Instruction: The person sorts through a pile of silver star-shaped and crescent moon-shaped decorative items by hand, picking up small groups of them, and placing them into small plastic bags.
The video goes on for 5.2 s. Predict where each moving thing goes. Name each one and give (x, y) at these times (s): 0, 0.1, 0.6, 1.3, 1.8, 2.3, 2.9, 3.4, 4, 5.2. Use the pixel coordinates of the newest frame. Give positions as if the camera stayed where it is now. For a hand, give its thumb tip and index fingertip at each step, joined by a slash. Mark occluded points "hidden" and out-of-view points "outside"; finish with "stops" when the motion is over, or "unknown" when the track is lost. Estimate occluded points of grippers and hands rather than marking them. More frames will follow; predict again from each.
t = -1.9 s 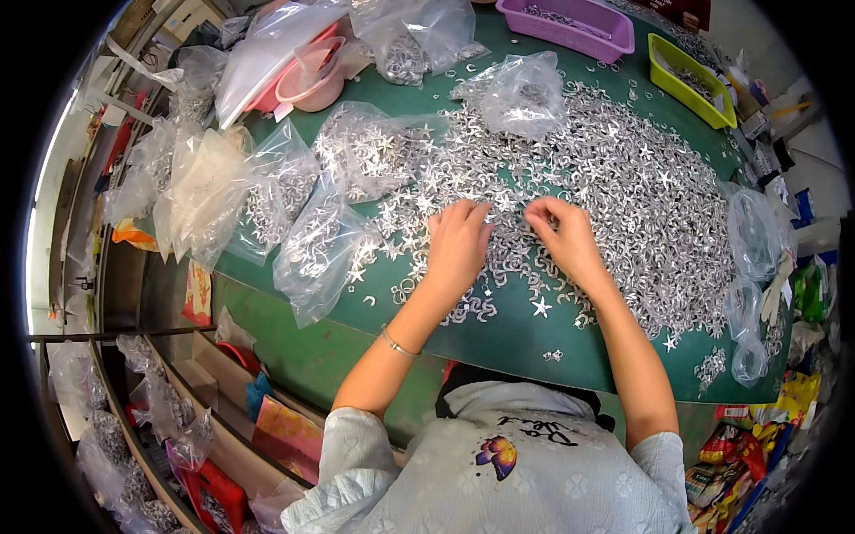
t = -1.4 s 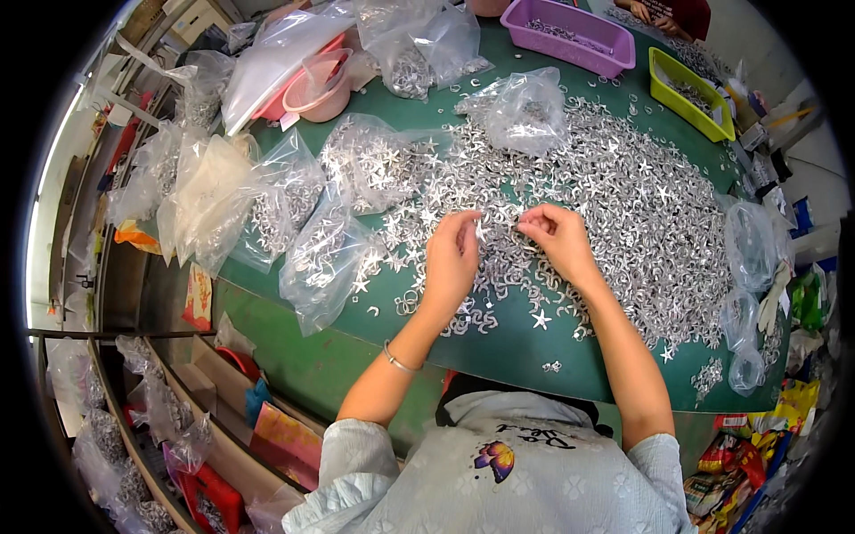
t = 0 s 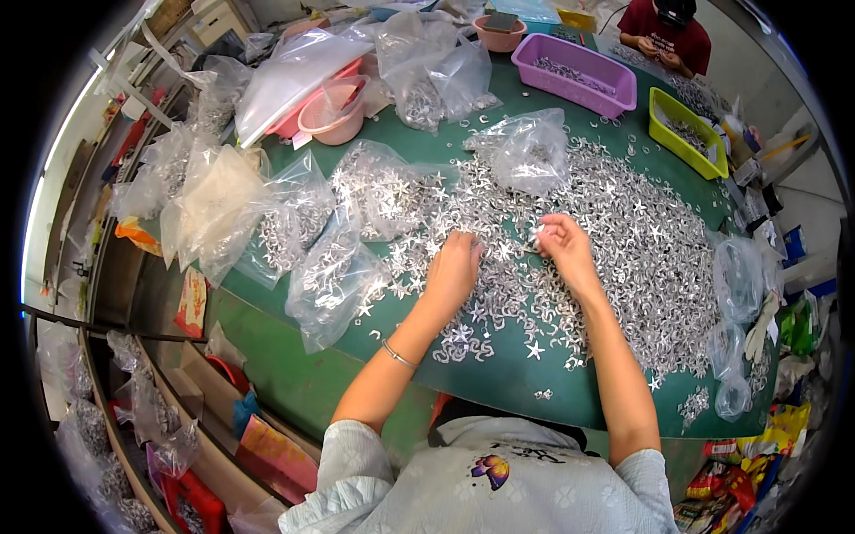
handful of silver stars: hidden hidden hidden (446, 269) (465, 293) (474, 307) (475, 312) (456, 326) (448, 309) (444, 320)
left hand: (477, 248)/(472, 243) (469, 241)/(465, 239) (470, 250)/(465, 248) (436, 262)/(448, 258) (453, 264)/(478, 261) (475, 289)/(484, 273) (463, 284)/(485, 291) (451, 300)/(457, 281) (428, 288)/(445, 271) (431, 296)/(434, 283)
right hand: (537, 235)/(537, 223) (549, 215)/(541, 207) (517, 226)/(523, 225) (466, 240)/(474, 223) (467, 277)/(473, 271) (474, 237)/(473, 229) (478, 246)/(476, 237) (448, 259)/(443, 244) (446, 260)/(450, 263) (447, 228)/(450, 229)

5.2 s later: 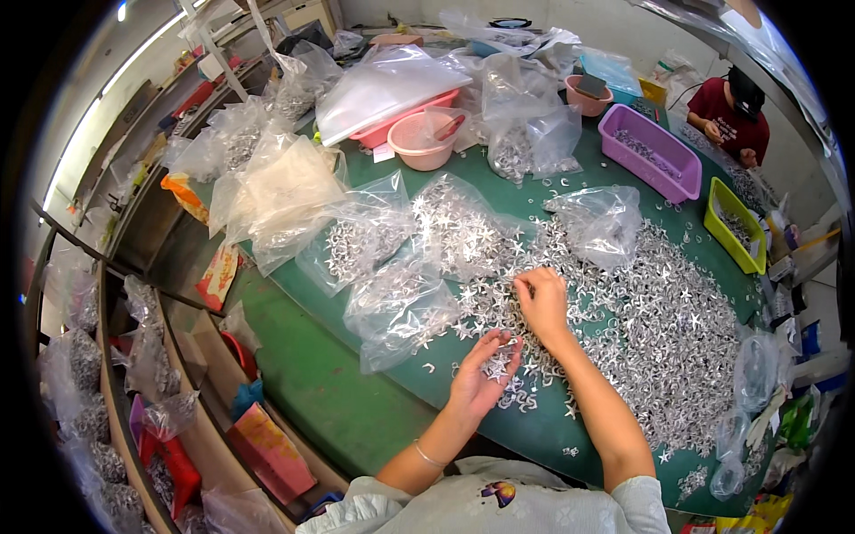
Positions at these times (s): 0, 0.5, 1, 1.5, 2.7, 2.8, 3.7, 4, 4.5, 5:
handful of silver stars: (497, 366) (502, 365) (506, 363) (522, 368) hidden hidden hidden hidden hidden hidden
single silver star: (570, 411) (570, 411) (570, 411) (570, 411) (570, 411) (570, 411) (570, 411) (570, 411) (585, 401) hidden
left hand: (491, 341)/(496, 329) (499, 344)/(505, 329) (487, 333)/(512, 325) (508, 343)/(530, 328) (492, 226)/(463, 223) (497, 231)/(464, 224) (545, 433)/(556, 416) (540, 439)/(551, 419) (535, 408)/(541, 386) (504, 293)/(496, 274)
right hand: (517, 281)/(519, 281) (510, 290)/(514, 279) (520, 336)/(523, 330) (537, 376)/(541, 359) (579, 384)/(577, 375) (580, 384)/(579, 376) (566, 423)/(577, 416) (570, 417)/(578, 411) (584, 410)/(589, 406) (578, 403)/(579, 395)

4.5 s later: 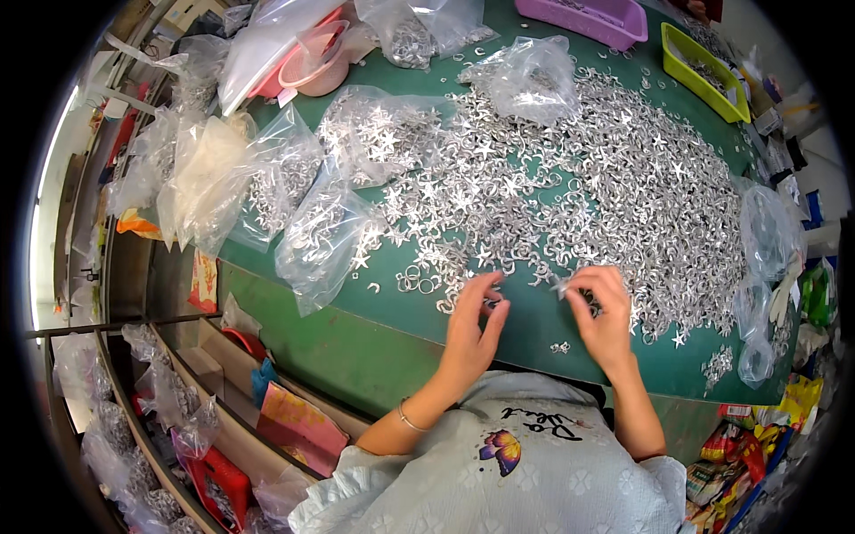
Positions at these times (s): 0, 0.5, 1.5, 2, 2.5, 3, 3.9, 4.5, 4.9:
tiny cluster of silver pieces: (560, 347) (560, 347) (560, 347) hidden hidden hidden (540, 337) (529, 333) hidden
left hand: (504, 305)/(505, 278) (427, 184)/(420, 167) (524, 301)/(545, 272) (551, 354)/(570, 331) (551, 349)/(560, 326) (552, 336)/(564, 316) (534, 338)/(545, 317) (518, 334)/(527, 317) (514, 332)/(523, 315)
right hand: (566, 297)/(570, 290) (556, 290)/(554, 280) (591, 338)/(589, 321) (596, 338)/(598, 321) (577, 349)/(583, 324) (577, 366)/(581, 343) (577, 367)/(575, 349) (583, 366)/(583, 349) (581, 369)/(577, 355)

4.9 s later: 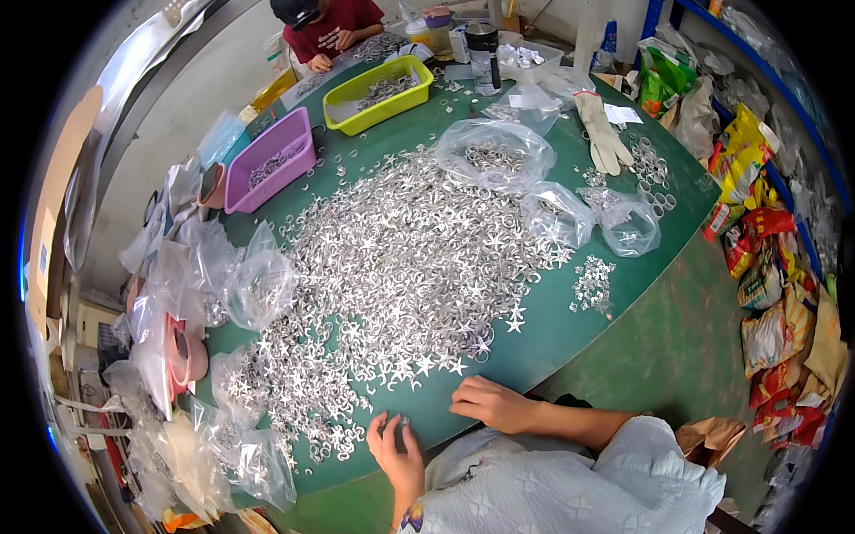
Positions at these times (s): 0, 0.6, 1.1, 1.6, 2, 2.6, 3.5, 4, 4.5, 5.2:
right hand: (468, 416)/(455, 411) (480, 391)/(471, 391) (600, 165)/(596, 157) (632, 203)/(630, 201) (637, 224)/(635, 224) (636, 226)/(635, 227) (635, 226)/(646, 230) (621, 163)/(618, 155) (635, 242)/(638, 235) (613, 257)/(627, 215)

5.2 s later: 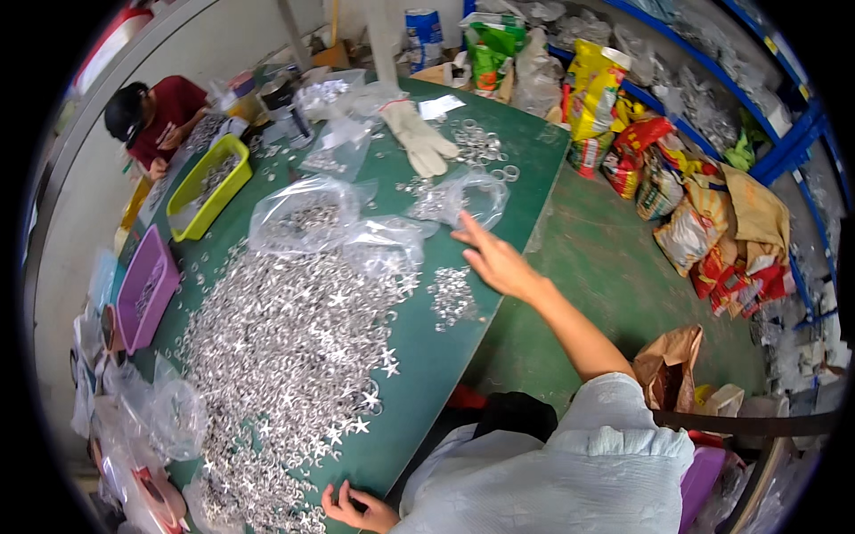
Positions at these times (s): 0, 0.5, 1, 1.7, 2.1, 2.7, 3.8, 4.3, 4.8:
small clear plastic bag: (465, 199) (465, 199) (465, 199) (465, 199) (465, 199) (465, 199) (461, 220) (455, 192) (441, 233)
small heap of tiny silver pieces: (450, 295) (450, 295) (444, 313) (454, 347) (471, 376) (495, 386) (464, 225) hidden hidden
left hand: (346, 492)/(341, 483) (483, 424)/(492, 408) (465, 342)/(494, 327) (456, 338)/(484, 317) (482, 339)/(502, 317) (492, 362)/(503, 362) (435, 246)/(436, 226) (433, 269)/(434, 254) (389, 264)/(416, 233)
right hand: (468, 255)/(465, 210) (453, 279)/(436, 250) (451, 324)/(430, 299) (465, 360)/(441, 343) (484, 382)/(471, 371) (500, 217)/(506, 191) (482, 218)/(484, 220) (489, 168)/(494, 175) (522, 183)/(482, 193)

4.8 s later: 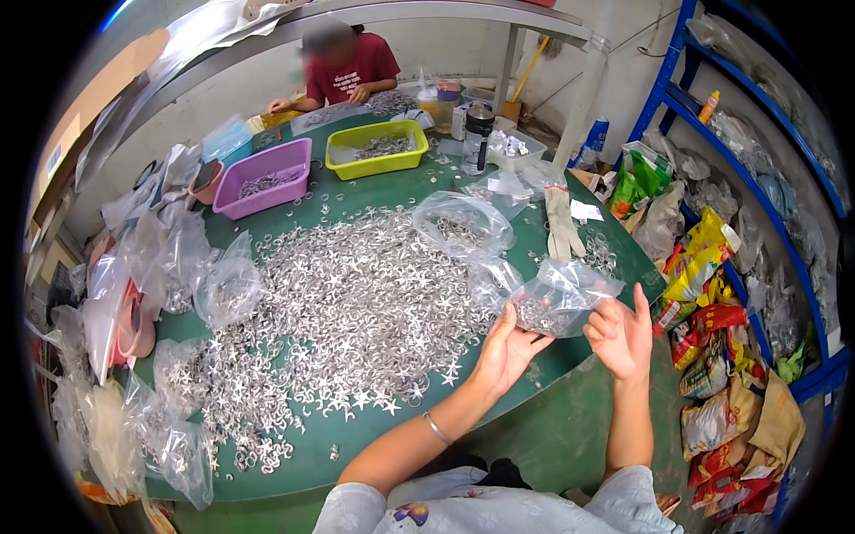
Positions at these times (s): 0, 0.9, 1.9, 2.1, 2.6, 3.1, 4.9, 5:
small clear plastic bag: (561, 299) (546, 308) (562, 286) (559, 293) (543, 301) stops
left hand: (505, 300)/(531, 292) (503, 301)/(510, 290) (485, 411)/(493, 392) (447, 429)/(450, 405) (352, 455)/(337, 435) (333, 392)/(332, 367) (278, 442)/(277, 429) (266, 437)/(264, 424)
right hand: (631, 295)/(603, 288) (553, 309)/(544, 288) (576, 290)/(572, 263) (589, 302)/(575, 275) (398, 403)/(376, 384) (413, 410)/(395, 402) (334, 375)/(326, 359) (330, 411)/(311, 396)

